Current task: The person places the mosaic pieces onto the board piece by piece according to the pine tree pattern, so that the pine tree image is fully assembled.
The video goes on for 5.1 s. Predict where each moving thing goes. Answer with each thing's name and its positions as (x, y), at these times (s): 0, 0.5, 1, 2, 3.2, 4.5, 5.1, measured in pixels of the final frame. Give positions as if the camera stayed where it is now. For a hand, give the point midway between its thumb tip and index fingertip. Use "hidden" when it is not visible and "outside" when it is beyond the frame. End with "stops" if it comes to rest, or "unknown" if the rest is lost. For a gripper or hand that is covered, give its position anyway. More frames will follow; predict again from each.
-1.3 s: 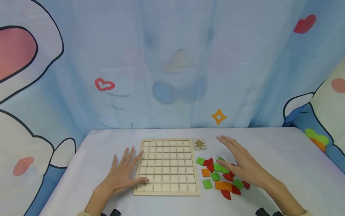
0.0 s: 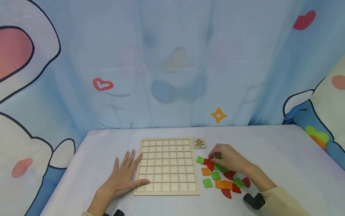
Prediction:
red triangle tile: (210, 159) (211, 159) (211, 159) (174, 147) (167, 144) stops
right hand: (217, 159) (218, 158) (218, 158) (185, 145) (175, 141) (175, 141) (175, 144)

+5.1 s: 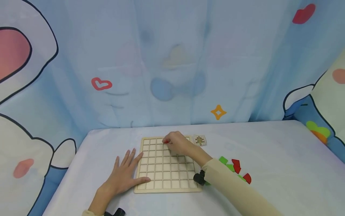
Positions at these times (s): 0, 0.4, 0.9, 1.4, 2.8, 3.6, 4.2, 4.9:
red quarter-circle tile: (236, 162) (236, 162) (236, 162) (236, 162) (236, 160) (237, 160) (236, 160) (212, 150)
right hand: (175, 142) (192, 156) (231, 157) (241, 158) (242, 159) (243, 159) (242, 159) (216, 150)

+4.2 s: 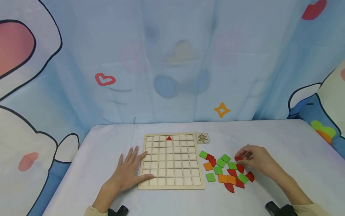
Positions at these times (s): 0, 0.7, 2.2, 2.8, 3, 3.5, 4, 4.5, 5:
red quarter-circle tile: (239, 158) (215, 148) (164, 143) stops
right hand: (245, 158) (219, 148) (172, 140) (172, 141) (172, 142) (172, 143) (172, 143) (177, 143) (199, 164)

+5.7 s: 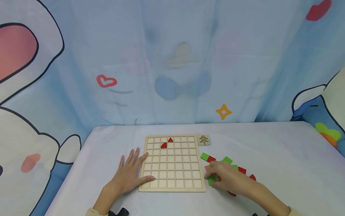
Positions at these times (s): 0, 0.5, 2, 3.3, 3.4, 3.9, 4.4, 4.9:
green square tile: (212, 180) (209, 180) (212, 181) (176, 148) (175, 146) (171, 145) stops
right hand: (216, 181) (215, 180) (219, 180) (185, 146) (184, 144) (179, 142) stops

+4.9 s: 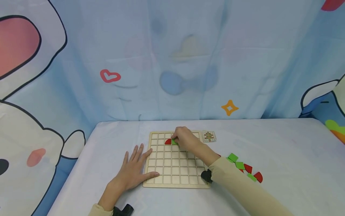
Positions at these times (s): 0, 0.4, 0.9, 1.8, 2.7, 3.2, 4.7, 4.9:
red quarter-circle tile: (237, 189) (237, 189) (237, 189) (237, 189) (237, 189) (236, 188) (231, 189) (221, 183)
right hand: (183, 139) (183, 140) (184, 140) (212, 156) (241, 188) (241, 189) (235, 188) (225, 184)

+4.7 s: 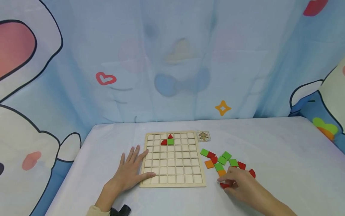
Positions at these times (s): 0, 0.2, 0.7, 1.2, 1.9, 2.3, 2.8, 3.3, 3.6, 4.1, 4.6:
red quarter-circle tile: (225, 185) (215, 180) (194, 155) (188, 153) (181, 141) (178, 141) stops
right hand: (228, 185) (219, 181) (198, 158) (194, 153) (188, 141) (186, 138) (185, 138) (185, 139) (185, 139) (187, 140) (192, 149)

